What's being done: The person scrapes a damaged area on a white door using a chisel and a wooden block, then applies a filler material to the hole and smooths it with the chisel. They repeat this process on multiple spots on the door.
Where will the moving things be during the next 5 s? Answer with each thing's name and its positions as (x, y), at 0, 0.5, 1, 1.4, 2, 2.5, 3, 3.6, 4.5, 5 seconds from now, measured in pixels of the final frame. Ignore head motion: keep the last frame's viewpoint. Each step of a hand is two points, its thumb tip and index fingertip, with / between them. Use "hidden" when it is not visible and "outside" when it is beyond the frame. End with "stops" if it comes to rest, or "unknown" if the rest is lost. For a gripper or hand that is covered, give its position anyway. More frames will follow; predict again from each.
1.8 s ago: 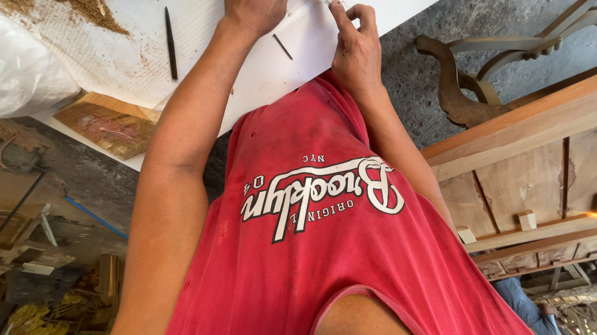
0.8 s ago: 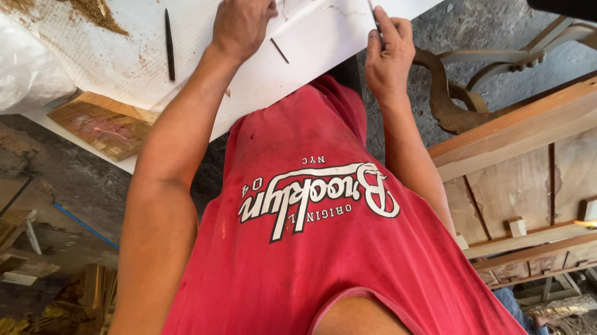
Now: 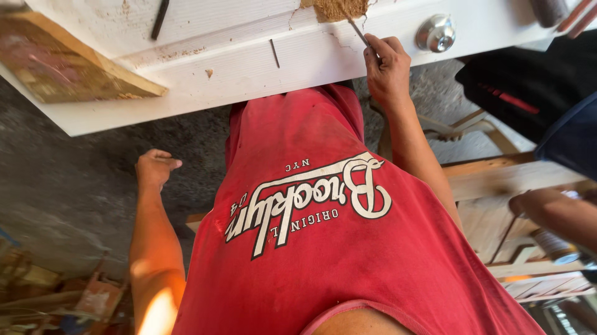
flat metal chisel blade: (362, 37) (349, 46) (330, 36) (311, 30) (147, 71) (175, 37) (178, 57) (173, 38) (174, 76) (166, 74)
wooden block with pink filler smear: (56, 65) (56, 65) (56, 65) (56, 65) (52, 92) (68, 82) (70, 96) (66, 93) (76, 92) (82, 93)
left hand: (179, 162)/(170, 157) (211, 177)/(206, 180) (182, 178)/(181, 187) (86, 142)/(89, 146) (75, 87)/(92, 86) (120, 88)/(136, 83) (112, 85)/(138, 81) (117, 87)/(141, 82) (125, 84)/(148, 81) (127, 83)/(150, 80)
right hand: (367, 49)/(367, 36) (353, 54)/(352, 45) (338, 49)/(339, 46) (308, 60)/(307, 44) (154, 81)/(141, 65) (190, 54)/(187, 45) (191, 77)/(187, 59) (175, 47)/(180, 29) (194, 93)/(187, 77) (181, 85)/(187, 91)

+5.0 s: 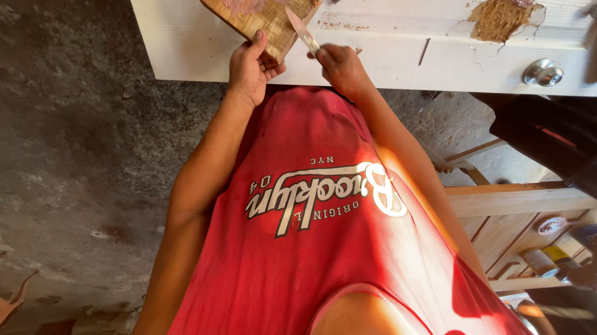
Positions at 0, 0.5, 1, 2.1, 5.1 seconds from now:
flat metal chisel blade: (305, 34) (288, 31) (355, 11) (363, 56) (441, 55)
wooden block with pink filler smear: (261, 17) (260, 15) (265, 19) (259, 12) outside
left hand: (259, 30)/(272, 37) (257, 32)/(270, 38) (273, 46)/(276, 41) (263, 56)/(266, 57) (411, 48)/(438, 27)
right hand: (322, 51)/(314, 61) (312, 55)/(308, 39) (372, 36)/(369, 20) (372, 81)/(371, 66) (434, 79)/(449, 60)

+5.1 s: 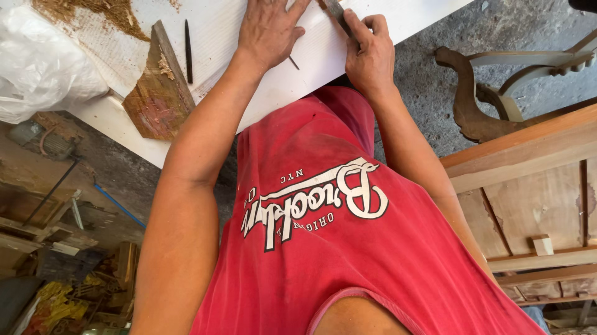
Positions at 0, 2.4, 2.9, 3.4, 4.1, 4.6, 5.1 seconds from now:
flat metal chisel blade: (337, 13) (342, 14) (346, 11) (341, 10) (292, 63) (259, 61) (255, 76)
right hand: (353, 39)/(348, 12) (365, 35)/(353, 10) (369, 32)/(358, 7) (364, 32)/(354, 5) (327, 58)/(306, 49) (281, 56)/(262, 50) (276, 84)/(263, 73)

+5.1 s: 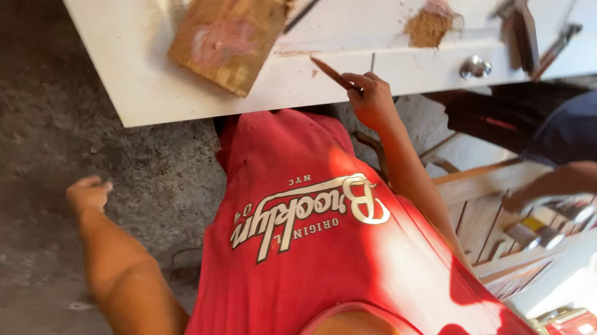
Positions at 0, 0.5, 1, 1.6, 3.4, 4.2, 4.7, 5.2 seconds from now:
flat metal chisel blade: (335, 75) (427, 59) (415, 50) hidden hidden (422, 50) (415, 48) (432, 47)
left hand: (104, 173)/(92, 169) (145, 168)/(150, 159) (148, 181)/(148, 187) (144, 174)/(142, 173) (145, 177)/(147, 177) (164, 191)/(164, 193) (152, 185)/(148, 183) (161, 187)/(156, 185)
right hand: (352, 89)/(345, 76) (426, 73)/(430, 62) (409, 57)/(416, 43) (402, 60)/(407, 44) unknown

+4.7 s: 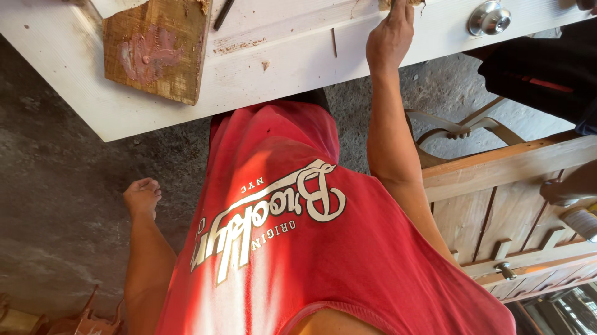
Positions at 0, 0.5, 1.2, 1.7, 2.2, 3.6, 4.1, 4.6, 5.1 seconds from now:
flat metal chisel blade: (399, 3) outside (428, 2) (357, 8) (281, 14) (427, 23) (411, 21) (392, 16) (407, 17)
left hand: (156, 181)/(154, 179) (164, 182)/(161, 180) (156, 194)/(153, 185) (163, 185)/(162, 177) (190, 180)/(190, 175) (170, 166)/(168, 157) (179, 167)/(177, 159) stops
right hand: (399, 9)/outside outside outside unknown

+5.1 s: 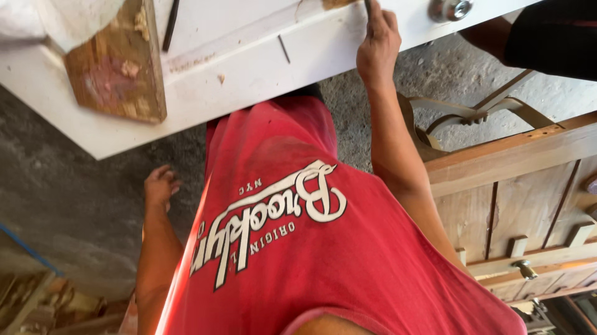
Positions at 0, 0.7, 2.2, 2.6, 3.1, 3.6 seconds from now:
flat metal chisel blade: (368, 7) (345, 14) (363, 3) outside (369, 5) (364, 6)
left hand: (170, 173)/(169, 166) (173, 172)/(172, 165) (181, 178)/(179, 171) (183, 183)/(181, 176) (179, 186)/(178, 179) (188, 187)/(187, 179)
right hand: (372, 30)/(365, 0) (353, 47)/(351, 14) (397, 12)/outside (388, 8)/outside (384, 16)/outside (375, 14)/outside

